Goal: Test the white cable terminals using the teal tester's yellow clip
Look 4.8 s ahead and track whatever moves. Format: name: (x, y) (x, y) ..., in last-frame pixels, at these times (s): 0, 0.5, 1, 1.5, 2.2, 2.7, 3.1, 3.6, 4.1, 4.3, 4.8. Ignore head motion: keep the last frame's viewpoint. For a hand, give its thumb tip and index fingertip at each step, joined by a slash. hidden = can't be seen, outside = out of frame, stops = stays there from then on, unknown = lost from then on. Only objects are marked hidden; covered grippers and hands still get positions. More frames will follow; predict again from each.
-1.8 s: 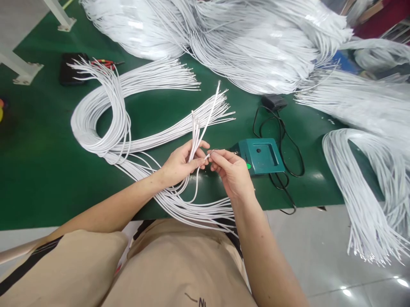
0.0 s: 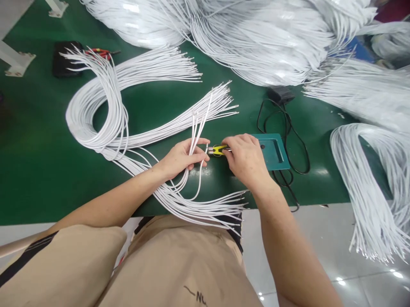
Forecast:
left hand: (208, 155)/(208, 143) (211, 157)/(209, 145) (210, 158)/(208, 147) (208, 156)/(208, 149) (205, 153)/(193, 150) (212, 158)/(194, 152) (210, 156)/(198, 154) (209, 157)/(212, 143) (209, 159)/(213, 145) (209, 157)/(210, 146) (211, 156)/(209, 145)
right hand: (227, 148)/(222, 143) (227, 148)/(221, 149) (242, 142)/(246, 125) (190, 190)/(191, 197) (200, 160)/(203, 171) (203, 147)/(206, 152) (212, 147)/(207, 147) (211, 150)/(210, 150) (210, 150)/(208, 157) (214, 152)/(211, 155) (231, 149)/(226, 154)

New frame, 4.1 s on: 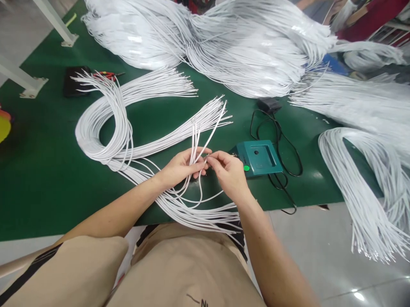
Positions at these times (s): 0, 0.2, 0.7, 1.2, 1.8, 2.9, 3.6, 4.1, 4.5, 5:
left hand: (208, 165)/(210, 153) (208, 164)/(208, 154) (210, 163)/(207, 153) (209, 165)/(205, 155) (207, 161)/(203, 153) (204, 161)/(204, 150) (208, 165)/(205, 156) (209, 167)/(205, 164) (209, 165)/(205, 163) (209, 164)/(204, 160)
right hand: (208, 157)/(206, 164) (212, 159)/(209, 162) (227, 156)/(223, 161) (237, 148)/(242, 135) (195, 197)/(195, 204) (207, 164)/(206, 167) (212, 152)/(211, 158) (209, 143)/(209, 158) (216, 152)/(209, 153) (210, 155)/(209, 157)

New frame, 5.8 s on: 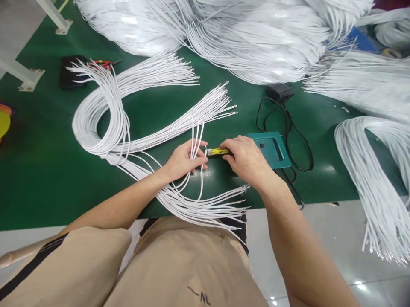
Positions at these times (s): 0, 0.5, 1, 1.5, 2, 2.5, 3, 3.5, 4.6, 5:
bunch of white cables: (193, 157) (191, 158) (191, 156) (192, 156) (192, 157) (192, 158) (193, 159) (195, 159) (202, 168) (203, 183)
left hand: (209, 159)/(206, 146) (210, 163)/(207, 145) (207, 157)/(207, 145) (210, 161)/(206, 146) (209, 162)/(207, 145) (210, 162)/(207, 145) (209, 163)/(207, 147) (208, 164)/(206, 150) (216, 174)/(215, 170) (216, 178)/(211, 160)
right hand: (225, 154)/(220, 151) (199, 148)/(208, 155) (214, 149)/(209, 151) (221, 152)/(216, 150) (215, 153)/(213, 156) (218, 149)/(214, 153) (226, 152)/(221, 152) (228, 148)/(223, 149) (222, 157)/(219, 156) (223, 174)/(221, 178)

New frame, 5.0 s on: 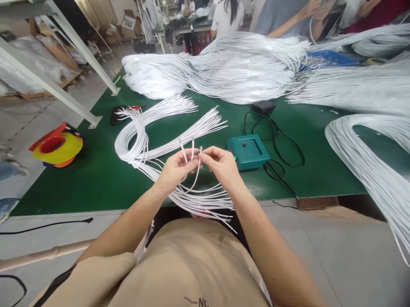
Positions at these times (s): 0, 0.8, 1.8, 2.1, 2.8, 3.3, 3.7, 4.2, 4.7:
right hand: (200, 153)/(201, 159) (206, 146)/(205, 160) (199, 151)/(202, 154) (200, 153)/(206, 157) (196, 155)/(200, 162) (215, 151)/(213, 150) (218, 152)/(215, 154) (225, 145)/(224, 135) (193, 187)/(194, 191)

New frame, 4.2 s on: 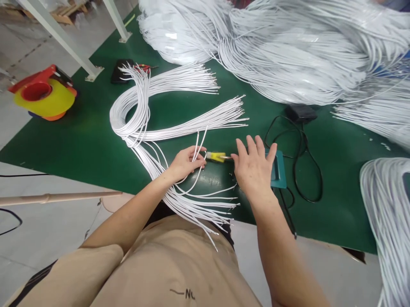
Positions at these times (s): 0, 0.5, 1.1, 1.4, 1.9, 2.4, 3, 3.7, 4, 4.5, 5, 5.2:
bunch of white cables: (193, 159) (185, 163) (191, 180) (192, 192) (196, 192) (196, 180) (189, 177) (186, 172) (185, 171) (193, 167) (197, 164) (197, 163)
left hand: (207, 163)/(206, 152) (201, 165)/(201, 155) (201, 182)/(201, 174) (199, 187)/(202, 181) (209, 194)/(198, 180) (210, 181)/(209, 166) (203, 174)/(205, 175) (198, 170)/(199, 166) (197, 168)/(193, 163) (203, 164)/(208, 153) (207, 160)/(209, 149) (208, 160)/(207, 151)
right hand: (237, 154)/(240, 140) (185, 192)/(186, 196) (193, 196)/(192, 201) (209, 177)/(212, 184) (246, 170)/(232, 171) (213, 169)/(211, 171) (208, 151)/(203, 165) (201, 160)/(199, 158) (207, 157)/(202, 158) (207, 159)/(203, 165) (226, 158)/(222, 158) (228, 157)/(222, 159)

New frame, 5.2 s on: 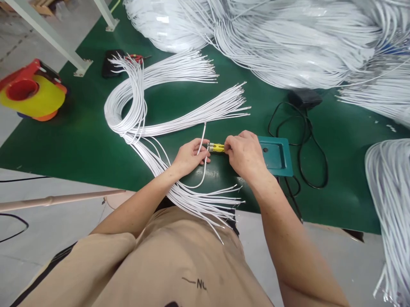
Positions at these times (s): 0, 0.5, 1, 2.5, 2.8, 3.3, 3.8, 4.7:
bunch of white cables: (200, 157) (199, 157) (188, 156) (194, 175) (193, 175) (194, 176) (194, 173) (197, 172)
left hand: (211, 153)/(210, 144) (209, 153)/(208, 143) (201, 151)/(202, 146) (205, 162)/(200, 162) (201, 162)/(200, 162) (204, 164)/(204, 165) (201, 161)/(200, 152) (205, 162)/(207, 150)
right hand: (232, 148)/(226, 151) (242, 142)/(246, 130) (191, 191)/(192, 195) (201, 154)/(201, 155) (204, 154)/(201, 157) (204, 147)/(203, 158) (203, 156)/(203, 154) (207, 155)/(204, 158)

